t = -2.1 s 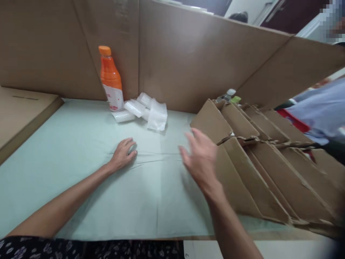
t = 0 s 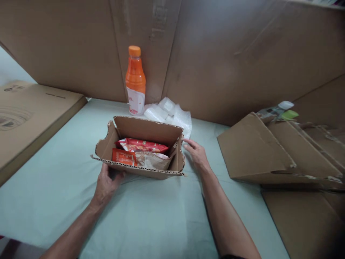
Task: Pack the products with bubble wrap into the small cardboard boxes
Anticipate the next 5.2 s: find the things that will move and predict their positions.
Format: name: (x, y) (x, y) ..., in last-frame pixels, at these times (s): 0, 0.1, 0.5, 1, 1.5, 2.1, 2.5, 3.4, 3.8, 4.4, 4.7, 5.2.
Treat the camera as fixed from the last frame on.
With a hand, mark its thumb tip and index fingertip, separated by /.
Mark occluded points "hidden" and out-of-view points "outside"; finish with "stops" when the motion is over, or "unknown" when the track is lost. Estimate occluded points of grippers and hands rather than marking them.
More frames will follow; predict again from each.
small cardboard box with red snack packets: (141, 151) (141, 151) (141, 152) (144, 151) (150, 133) (148, 130) stops
bubble wrap sheet: (183, 122) (183, 122) (201, 199) outside outside outside outside (123, 253) (134, 230) (136, 253) (135, 238) (131, 246)
right hand: (184, 144)/(183, 140) (187, 140)/(185, 138) (225, 213)/(219, 208) (164, 172)/(167, 160) (176, 153)/(176, 143) (189, 210)/(187, 195) (145, 231)/(138, 205) (146, 192)/(142, 179) (188, 233)/(173, 215) (174, 222)/(173, 212) (169, 199)/(169, 194) (170, 197)/(170, 195)

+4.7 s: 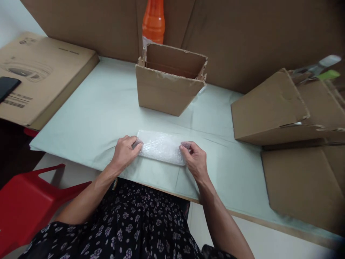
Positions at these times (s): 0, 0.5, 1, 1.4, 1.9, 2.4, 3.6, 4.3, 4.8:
bubble wrap sheet: (162, 147) (160, 148) (151, 147) (142, 153) (140, 152) (140, 148) (142, 149) (152, 151) (204, 125)
left hand: (140, 144)/(139, 148) (141, 141)/(138, 143) (128, 140)/(136, 126) (129, 173)/(146, 164) (129, 180)/(144, 166) (139, 159)/(142, 152) (140, 151)/(143, 146) (149, 153)/(155, 148) (160, 86)/(165, 89)
right hand: (181, 147)/(180, 145) (182, 145)/(182, 145) (146, 171)/(140, 167) (149, 176)/(143, 170) (156, 176)/(149, 173) (161, 168)/(160, 158) (155, 154)/(155, 143) (162, 158)/(161, 153) (211, 147)/(210, 144)

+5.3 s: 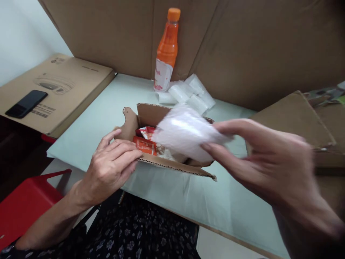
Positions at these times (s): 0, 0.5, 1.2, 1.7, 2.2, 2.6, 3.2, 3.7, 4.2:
small cardboard box with red snack packets: (164, 144) (161, 138) (166, 137) (184, 135) (156, 123) (124, 107) (86, 60) (87, 54) (87, 54)
small cardboard box with white carton: (291, 122) (291, 122) (291, 122) (291, 122) (291, 122) (291, 122) (291, 122) (291, 122) (308, 133)
bubble wrap sheet: (186, 133) (157, 146) (164, 143) (182, 142) (157, 130) (128, 109) hidden hidden hidden
left hand: (136, 157)/(144, 156) (135, 155)/(141, 154) (136, 149)/(133, 135) (149, 156)/(147, 142) (136, 157)/(116, 125) (114, 135)/(85, 112) (92, 78)/(60, 60) (120, 110)/(113, 99) (139, 144)/(140, 138)
right hand: (207, 141)/(208, 133) (162, 149)/(158, 142) (189, 160)/(191, 152) (201, 154)/(202, 145) (170, 137)/(176, 125) (141, 115)/(145, 101) (126, 123)/(121, 116) (125, 126)/(121, 123) (292, 122)/(308, 116)

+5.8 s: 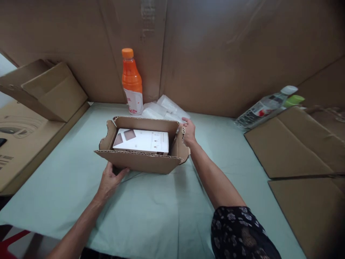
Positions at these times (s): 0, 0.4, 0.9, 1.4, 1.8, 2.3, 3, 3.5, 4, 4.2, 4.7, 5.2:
bubble wrap sheet: (174, 118) (204, 175) (186, 214) (180, 215) (176, 224) (176, 208) (178, 206) (178, 203) (177, 204) (179, 201) (181, 200) (173, 213)
left hand: (128, 167)/(121, 160) (120, 179)/(106, 165) (179, 232)/(172, 196) outside/(169, 220) (166, 248)/(170, 246) (158, 247)/(160, 223) (157, 240)/(163, 220) (155, 239)/(163, 219) (159, 234)/(170, 230) (161, 226)/(173, 216) (171, 222)/(176, 205) (164, 218)/(163, 196)
right hand: (178, 121)/(181, 117) (213, 174)/(213, 161) (198, 212)/(198, 187) (204, 215)/(205, 195) outside (192, 243)/(193, 226) (177, 249)/(177, 221) (185, 208)/(183, 195) (184, 217)/(186, 200) (182, 238)/(179, 217) (183, 232)/(179, 219) (178, 236)/(175, 223)

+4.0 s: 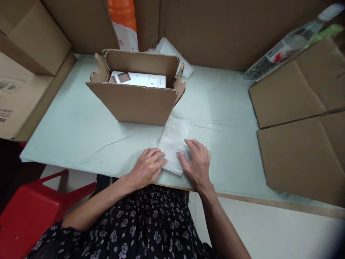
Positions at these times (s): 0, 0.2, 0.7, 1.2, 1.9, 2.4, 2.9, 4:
bubble wrap sheet: (174, 145) (176, 143) (178, 141) (170, 151) (166, 170) (188, 129) (183, 70) (170, 82)
left hand: (158, 165)/(167, 162) (160, 160)/(169, 153) (168, 157)/(173, 145) (162, 154)/(161, 140) (164, 171)/(162, 141) (143, 153)/(141, 127) (137, 143)/(141, 134) (116, 132)/(117, 121)
right hand: (179, 153)/(182, 142) (176, 166)/(175, 154) (177, 162)/(174, 155) (173, 165)/(171, 157) (168, 165)/(167, 161) (192, 126)/(192, 118) (193, 62)/(196, 62) (184, 71)/(183, 69)

